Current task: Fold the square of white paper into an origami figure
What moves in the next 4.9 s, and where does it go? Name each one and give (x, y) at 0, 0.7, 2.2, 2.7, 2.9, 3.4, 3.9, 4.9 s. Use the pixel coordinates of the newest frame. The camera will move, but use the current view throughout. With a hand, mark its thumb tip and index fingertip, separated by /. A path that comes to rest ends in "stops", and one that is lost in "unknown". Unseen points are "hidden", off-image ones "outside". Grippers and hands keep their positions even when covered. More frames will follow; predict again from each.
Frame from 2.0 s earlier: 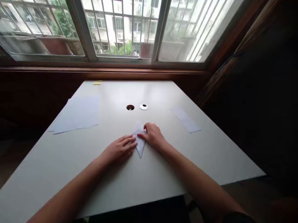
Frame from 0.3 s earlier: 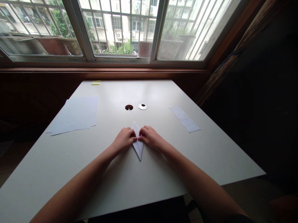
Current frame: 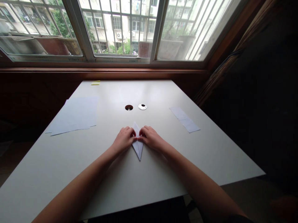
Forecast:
folded white origami paper: (137, 141) (136, 139) (136, 134) stops
left hand: (136, 137)/(135, 137) (132, 137)/(134, 131) (130, 140)/(131, 138) (133, 143)/(128, 141) stops
right hand: (138, 138)/(140, 136) (139, 140)/(137, 135) (140, 150)/(144, 143) (142, 151)/(143, 141) (143, 151)/(144, 142) (143, 153)/(143, 141) (144, 153)/(142, 141) (143, 147)/(142, 141)

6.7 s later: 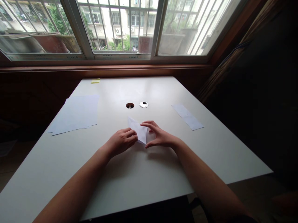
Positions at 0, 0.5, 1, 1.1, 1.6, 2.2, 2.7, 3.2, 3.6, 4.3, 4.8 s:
folded white origami paper: (140, 132) (139, 130) (137, 127) (137, 126) (137, 128) (135, 130) stops
left hand: (135, 140)/(136, 141) (135, 139)/(136, 139) (134, 135)/(136, 135) (134, 135)/(136, 136) (132, 132)/(133, 133) (131, 129)/(131, 130) (126, 128)/(125, 129) (136, 136)/(137, 129) (128, 129)/(132, 121) (129, 127)/(133, 121) (133, 128)/(136, 123)
right hand: (147, 149)/(141, 126) (147, 147)/(142, 121) (147, 134)/(144, 120) (147, 132)/(143, 121) (146, 130)/(143, 125) (144, 134)/(143, 135) (144, 135)/(144, 137) (142, 138)/(142, 138) (142, 138)/(142, 139) (142, 140)/(141, 141) (141, 141)/(140, 142)

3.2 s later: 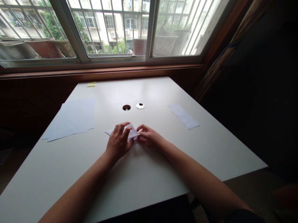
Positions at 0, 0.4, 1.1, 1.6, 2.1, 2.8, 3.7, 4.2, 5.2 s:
left hand: (131, 138)/(132, 131) (124, 131)/(127, 123) (124, 130)/(128, 124) (128, 130)/(131, 125) (125, 128)/(128, 124) (125, 130)/(129, 127) (117, 128)/(116, 130) (120, 133)/(122, 127) (125, 124)/(130, 117)
right hand: (138, 139)/(138, 140) (138, 140)/(138, 141) (138, 142)/(137, 143) (137, 143)/(136, 144) (137, 144)/(136, 145) (137, 144)/(137, 145) (138, 144)/(137, 145) (138, 144)/(137, 144) (143, 145)/(142, 145)

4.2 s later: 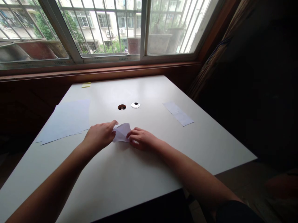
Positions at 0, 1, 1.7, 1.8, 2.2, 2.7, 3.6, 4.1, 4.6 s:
folded white origami paper: (121, 133) (122, 131) (124, 135) (124, 136) (126, 132) (130, 132) (130, 136) (126, 137) (124, 136)
left hand: (113, 132)/(116, 127) (117, 123)/(122, 116) (116, 143)/(122, 125) (116, 144)/(122, 125) (120, 142)/(123, 126) (126, 139)/(129, 127) (126, 141)/(134, 128) (118, 129)/(126, 135) unknown
right hand: (132, 143)/(131, 143) (137, 143)/(136, 144) (139, 141)/(131, 136) (138, 140)/(130, 134) (134, 137)/(132, 131) (136, 137)/(130, 128) (136, 139)/(129, 131) (134, 141)/(128, 132) (133, 137)/(130, 135)

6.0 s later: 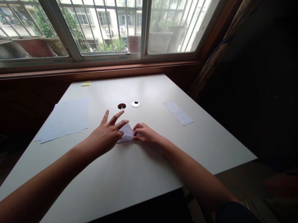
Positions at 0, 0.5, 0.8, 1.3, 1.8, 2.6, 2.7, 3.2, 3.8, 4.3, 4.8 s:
folded white origami paper: (126, 133) (122, 132) (125, 133) (126, 134) (124, 134) (125, 133) (125, 133) (123, 134) (120, 135) (124, 133) (118, 135)
left hand: (119, 135)/(119, 140) (117, 140)/(116, 121) (116, 138)/(118, 130) (116, 138)/(119, 132) (117, 140)/(119, 131) (118, 141)/(120, 131) (118, 141)/(119, 131) (118, 141)/(119, 129) (122, 146)/(120, 123) (128, 135)/(131, 117) (113, 125)/(119, 118)
right hand: (134, 139)/(134, 139) (135, 139)/(135, 138) (135, 139)/(136, 137) (132, 143)/(130, 140) (130, 140)/(129, 139) (130, 138)/(128, 134) (130, 137)/(128, 129) (130, 134)/(126, 129) (127, 141)/(126, 135) (128, 141)/(127, 135) (128, 141)/(124, 132)

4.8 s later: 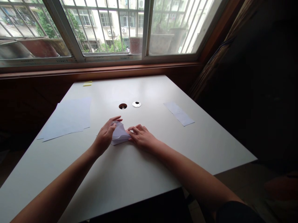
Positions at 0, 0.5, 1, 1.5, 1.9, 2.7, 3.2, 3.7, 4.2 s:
left hand: (115, 124)/(121, 117) (114, 123)/(119, 118) (114, 124)/(119, 120) (120, 130)/(122, 121) (118, 149)/(116, 124) (120, 142)/(122, 129) (122, 143)/(124, 130) (123, 143)/(125, 132) (124, 143)/(126, 132)
right hand: (129, 140)/(126, 131) (129, 140)/(124, 130) (129, 140)/(125, 134) (129, 142)/(126, 135) (131, 140)/(127, 134) (131, 142)/(128, 132) (127, 149)/(124, 134) (127, 150)/(123, 137) (129, 141)/(124, 135)

